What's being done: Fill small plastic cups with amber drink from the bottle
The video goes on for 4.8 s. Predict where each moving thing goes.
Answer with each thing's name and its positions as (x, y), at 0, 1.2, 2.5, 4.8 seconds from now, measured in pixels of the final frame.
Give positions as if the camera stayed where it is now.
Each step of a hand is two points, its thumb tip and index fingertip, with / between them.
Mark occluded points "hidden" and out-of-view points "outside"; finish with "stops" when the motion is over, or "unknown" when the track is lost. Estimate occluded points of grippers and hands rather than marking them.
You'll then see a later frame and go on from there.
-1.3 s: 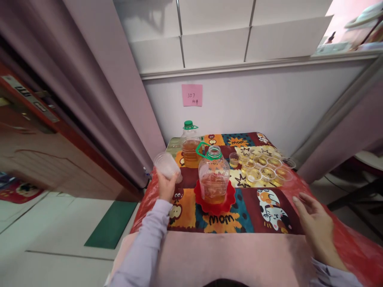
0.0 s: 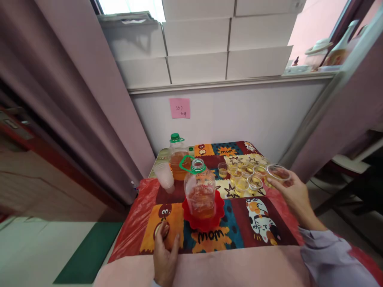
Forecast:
small clear plastic cup: (278, 176) (210, 153) (203, 153) (177, 238)
left hand: (175, 232)/(164, 222) (173, 233)/(166, 223) (173, 233)/(166, 224) (185, 240)/(175, 229)
right hand: (266, 178)/(274, 171) (212, 158)/(202, 142) (210, 155)/(191, 146) (211, 160)/(205, 143)

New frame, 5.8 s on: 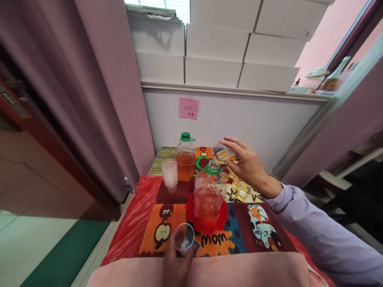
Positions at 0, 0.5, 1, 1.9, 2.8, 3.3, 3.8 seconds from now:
small clear plastic cup: (184, 238) (184, 238) (185, 240) (175, 234) hidden hidden hidden
small clear plastic cup: (224, 154) (223, 155) (237, 165) (175, 231) hidden hidden hidden
small clear plastic cup: hidden hidden hidden hidden (284, 177) (279, 175) (272, 176)
left hand: (191, 241)/(181, 229) (190, 241)/(180, 229) (193, 245)/(182, 229) (187, 231)/(171, 221) unknown
right hand: (230, 158)/(219, 143) (232, 156)/(216, 145) (231, 172)/(237, 148) (245, 189)/(256, 183) (282, 178)/(289, 172) (283, 178)/(281, 169) (281, 175)/(274, 168)

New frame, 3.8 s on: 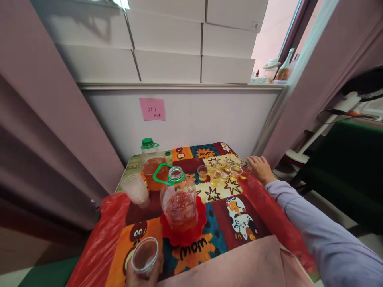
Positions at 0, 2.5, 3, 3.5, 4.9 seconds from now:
small clear plastic cup: hidden (235, 163) (191, 162) (189, 162) (191, 159)
right hand: (253, 166)/(247, 160) (231, 165)/(230, 153) (187, 173)/(188, 157) (187, 173)/(187, 156) (196, 166)/(184, 149)

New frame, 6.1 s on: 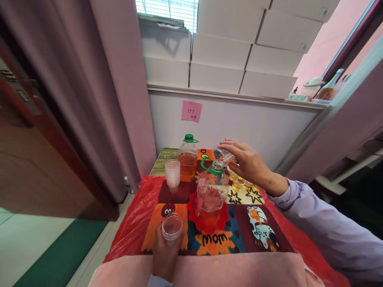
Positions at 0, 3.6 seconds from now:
small clear plastic cup: (172, 229) (193, 243)
small clear plastic cup: (225, 157) (266, 192)
left hand: (180, 230)/(167, 224) (202, 246)/(186, 231)
right hand: (232, 160)/(217, 149) (258, 195)/(267, 180)

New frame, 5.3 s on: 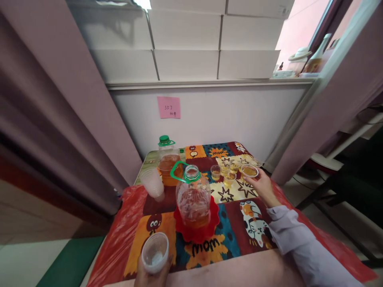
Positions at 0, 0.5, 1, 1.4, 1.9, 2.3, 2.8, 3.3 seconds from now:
small clear plastic cup: (249, 174) (220, 163) (207, 161) (206, 160) (205, 159) (204, 161) (202, 161) (193, 164)
right hand: (242, 175)/(248, 168) (215, 170)/(215, 155) (205, 172)/(201, 157) (210, 168)/(202, 150) (208, 165)/(200, 148) (211, 164)/(196, 148) (209, 163)/(191, 148) (204, 162)/(183, 155)

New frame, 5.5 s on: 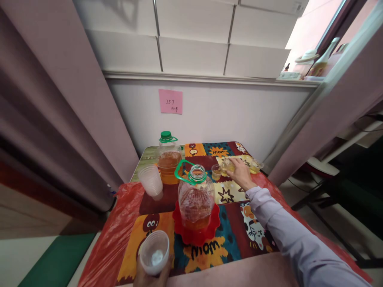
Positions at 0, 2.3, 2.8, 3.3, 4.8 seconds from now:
small clear plastic cup: (216, 171) (217, 172) (219, 167) (219, 161) (210, 162)
right hand: (228, 170)/(227, 159) (216, 178)/(219, 163) (215, 172)/(218, 162) (214, 167)/(215, 146) (216, 168)/(198, 145)

